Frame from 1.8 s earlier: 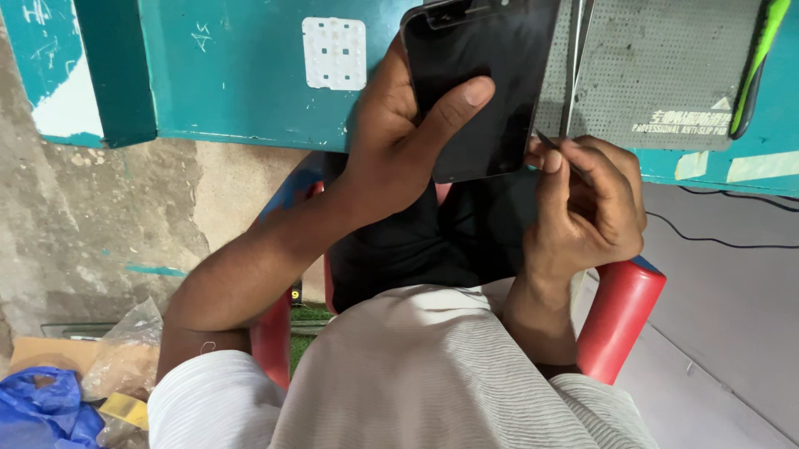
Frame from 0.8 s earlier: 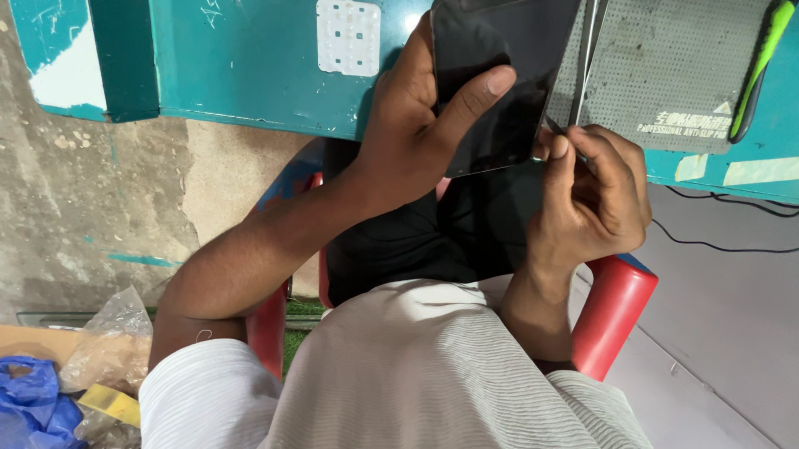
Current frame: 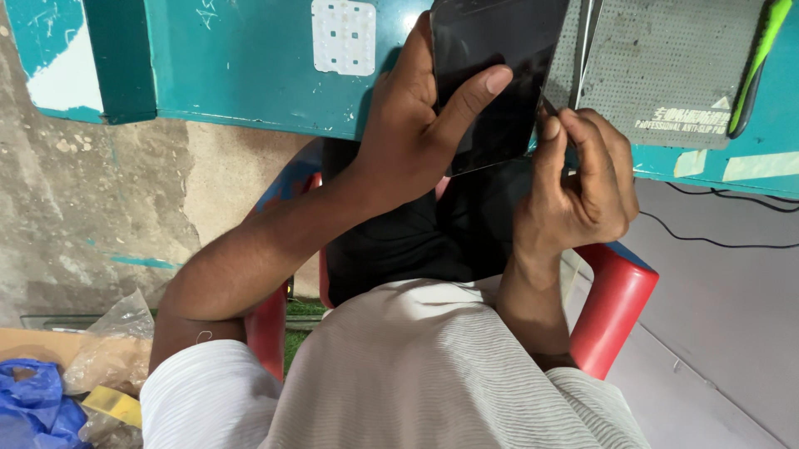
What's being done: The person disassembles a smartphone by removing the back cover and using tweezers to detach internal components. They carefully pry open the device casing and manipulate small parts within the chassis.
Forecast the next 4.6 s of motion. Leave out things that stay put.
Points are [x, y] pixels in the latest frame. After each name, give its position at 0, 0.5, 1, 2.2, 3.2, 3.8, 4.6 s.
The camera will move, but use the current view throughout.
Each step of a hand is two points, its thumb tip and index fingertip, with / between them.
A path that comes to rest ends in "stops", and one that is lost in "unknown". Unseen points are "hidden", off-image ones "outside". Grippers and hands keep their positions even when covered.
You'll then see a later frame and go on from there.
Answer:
black smartphone: [494, 72] [495, 71] [501, 79] [501, 79] [488, 70] [481, 65] [480, 62]
thin metal blade: [553, 112] [560, 96] [566, 88] [580, 61] [544, 123] [530, 140] [534, 130]
left hand: [499, 82]/[474, 23] [497, 83]/[473, 16] [497, 88]/[472, 11] [499, 96]/[474, 13] [490, 76]/[476, 7] [482, 66]/[477, 4] [483, 60]/outside
right hand: [555, 114]/[567, 110] [563, 101]/[577, 93] [569, 95]/[581, 85] [584, 63]/[604, 53] [544, 130]/[558, 122] [534, 148]/[545, 139] [544, 134]/[547, 124]

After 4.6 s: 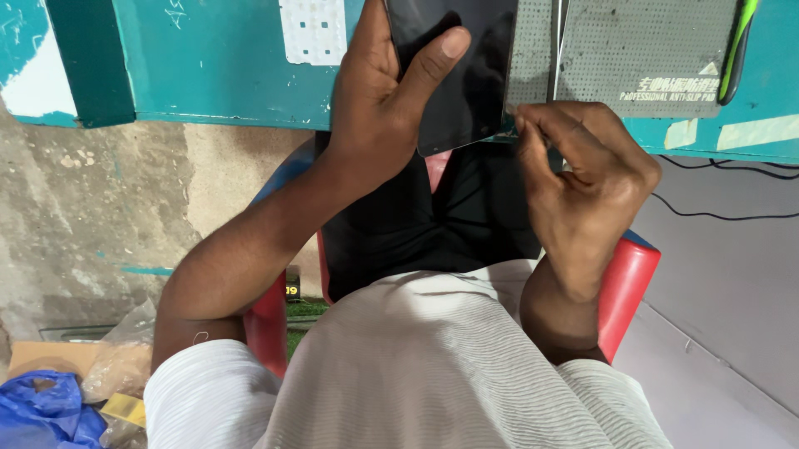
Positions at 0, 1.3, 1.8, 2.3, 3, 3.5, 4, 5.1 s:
black smartphone: [453, 50] [456, 57] [456, 59] [470, 53] [471, 53] [467, 53] [464, 56] [446, 61]
thin metal blade: [514, 115] [514, 97] [539, 104] [531, 115] [530, 115] [530, 111] [528, 112] [567, 104]
left hand: [454, 47]/outside [455, 56]/outside [451, 52]/outside [464, 59]/[456, 1] [466, 68]/[456, 8] [460, 70]/[454, 13] [456, 72]/[451, 10] [446, 66]/[435, 20]
right hand: [526, 118]/[526, 107] [524, 96]/[533, 86] [535, 110]/[548, 97] [528, 111]/[544, 108] [524, 112]/[546, 108] [530, 108]/[545, 101] [527, 112]/[543, 105] [566, 105]/[576, 98]

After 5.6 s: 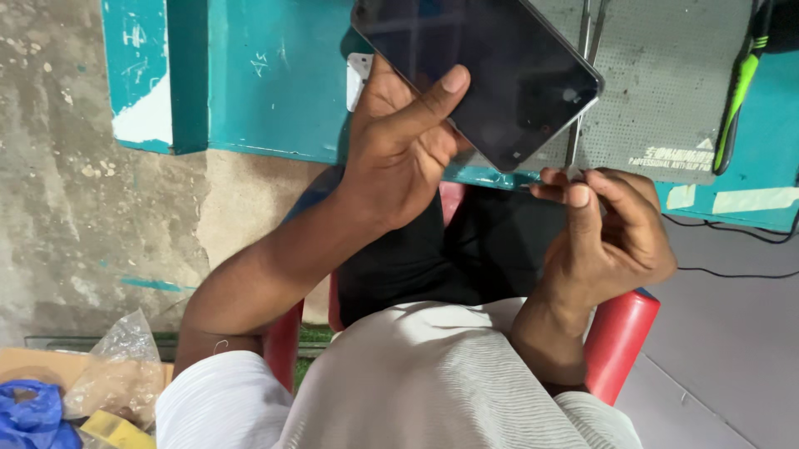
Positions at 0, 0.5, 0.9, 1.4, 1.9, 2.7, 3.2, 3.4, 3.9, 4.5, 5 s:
thin metal blade: [576, 178] [548, 181] [538, 175] [537, 173] [533, 170] [528, 161] [528, 158] [526, 156] [509, 148] stops
left hand: [453, 78]/[438, 12] [464, 78]/[438, 15] [465, 93]/[423, 1] [470, 97]/[405, 7] [475, 122]/[427, 28] [472, 115]/[441, 37] [476, 109]/[434, 36] [477, 111]/[433, 29] [460, 84]/[403, 17] [464, 85]/[405, 18] [459, 67]/outside
right hand: [581, 180]/[589, 175] [551, 184]/[559, 178] [545, 179]/[547, 176] [544, 178]/[547, 173] [543, 172]/[544, 170] [535, 164]/[543, 166] [545, 158]/[550, 165] [543, 157]/[550, 158] [521, 152]/[527, 159] [519, 151]/[527, 157] [520, 153]/[534, 157]

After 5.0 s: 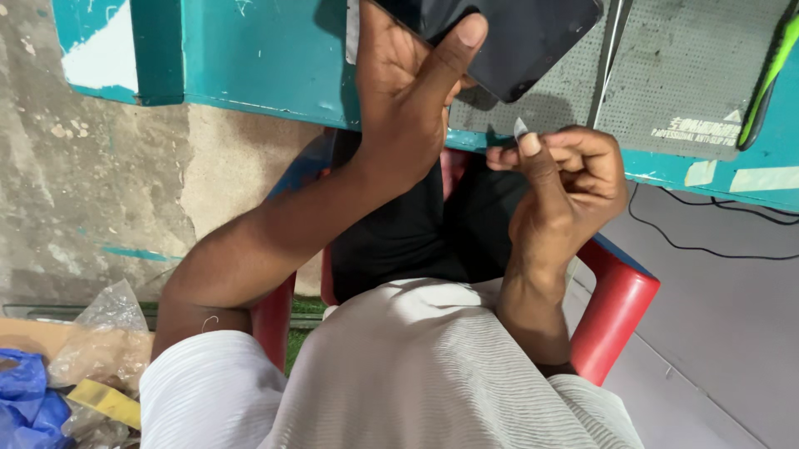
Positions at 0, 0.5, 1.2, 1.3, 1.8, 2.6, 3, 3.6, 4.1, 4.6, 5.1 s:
black smartphone: [493, 19] [493, 25] [477, 33] [478, 35] [473, 27] [487, 22] [486, 21] [487, 17] [479, 17] [493, 28] [561, 61]
thin metal blade: [522, 130] [517, 124] [517, 122] [516, 122] [516, 120] [519, 120] [518, 119] [517, 120] [541, 146] [679, 111] [665, 104]
left hand: [472, 37]/outside [476, 42]/outside [484, 79]/[450, 18] [481, 80]/[447, 19] [466, 46]/outside [465, 39]/outside [465, 36]/outside [467, 29]/outside [465, 25]/outside [475, 47]/outside [523, 118]/[514, 59]
right hand: [532, 134]/[546, 139] [529, 128]/[541, 131] [534, 124]/[543, 129] [536, 126]/[543, 131] [534, 128]/[543, 133] [537, 127]/[546, 132] [535, 127]/[543, 131] [535, 128]/[544, 132] [552, 146]/[573, 136] [672, 104]/[692, 100] [662, 109]/[677, 116]

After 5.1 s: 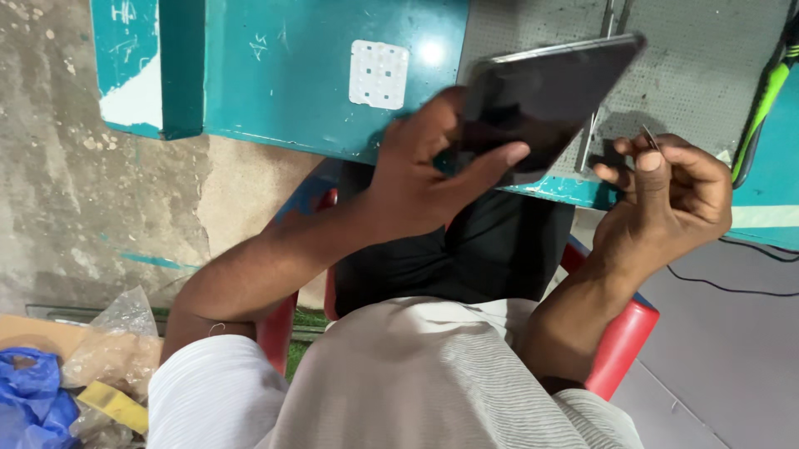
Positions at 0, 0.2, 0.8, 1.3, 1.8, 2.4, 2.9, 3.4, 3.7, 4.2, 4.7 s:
black smartphone: [543, 106] [543, 117] [564, 131] [547, 138] [564, 136] [552, 111] [541, 109] [542, 89] [539, 81] outside [512, 58]
thin metal blade: [652, 140] [651, 138] [653, 143] [663, 146] [682, 149] [628, 134] [569, 160] [584, 143] [613, 144] [657, 143] [650, 146]
metal tweezers: [602, 85] [602, 85] [602, 85] [602, 85] [602, 85] [628, 58] [620, 51] stops
left hand: [510, 155]/[500, 103] [518, 154]/[513, 103] [530, 165]/[545, 104] [521, 176]/[515, 100] [525, 152]/[546, 140] [509, 130]/[532, 98] [514, 143]/[510, 114] [512, 131]/[509, 91] [499, 114]/[506, 73] [433, 52]/outside [493, 100]/[519, 79]
right hand: [649, 144]/[664, 151] [652, 145]/[667, 151] [655, 155]/[666, 160] [678, 159]/[684, 166] [690, 131]/[717, 128] [621, 151]/[653, 146] [575, 162]/[606, 169] [608, 149]/[618, 145] [647, 158]/[660, 153] [667, 139]/[682, 150] [662, 141]/[684, 150]

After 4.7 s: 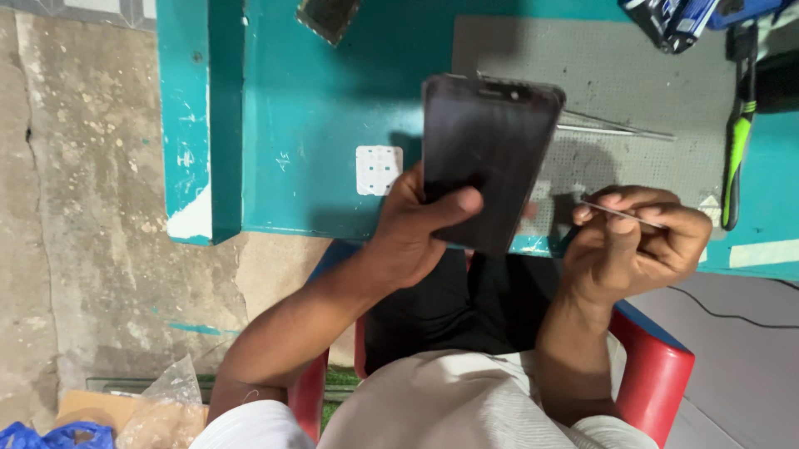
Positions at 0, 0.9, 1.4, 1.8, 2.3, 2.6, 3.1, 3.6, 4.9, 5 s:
black smartphone: [487, 160] [441, 197] [449, 203] [446, 196] [448, 188] [442, 184] [441, 183] [455, 183] [466, 184] [468, 184]
thin metal blade: [619, 213] [567, 221] [548, 229] [551, 227] [539, 220] [527, 214] [524, 210] [531, 206] [535, 202] [537, 202]
left hand: [473, 195]/[497, 171] [478, 219]/[476, 184] [485, 225]/[483, 195] [482, 222]/[484, 195] [490, 212]/[486, 184] [489, 209]/[482, 184] [489, 208]/[484, 184] [500, 209]/[498, 189] [502, 210]/[493, 205] [504, 210]/[493, 200]
right hand: [627, 210]/[650, 214] [577, 215]/[600, 215] [570, 227]/[598, 226] [571, 231]/[600, 232] [546, 224]/[579, 231] [531, 210]/[552, 226] [525, 205]/[550, 224] [535, 198]/[556, 220] [548, 199]/[571, 209] [551, 200]/[574, 209]

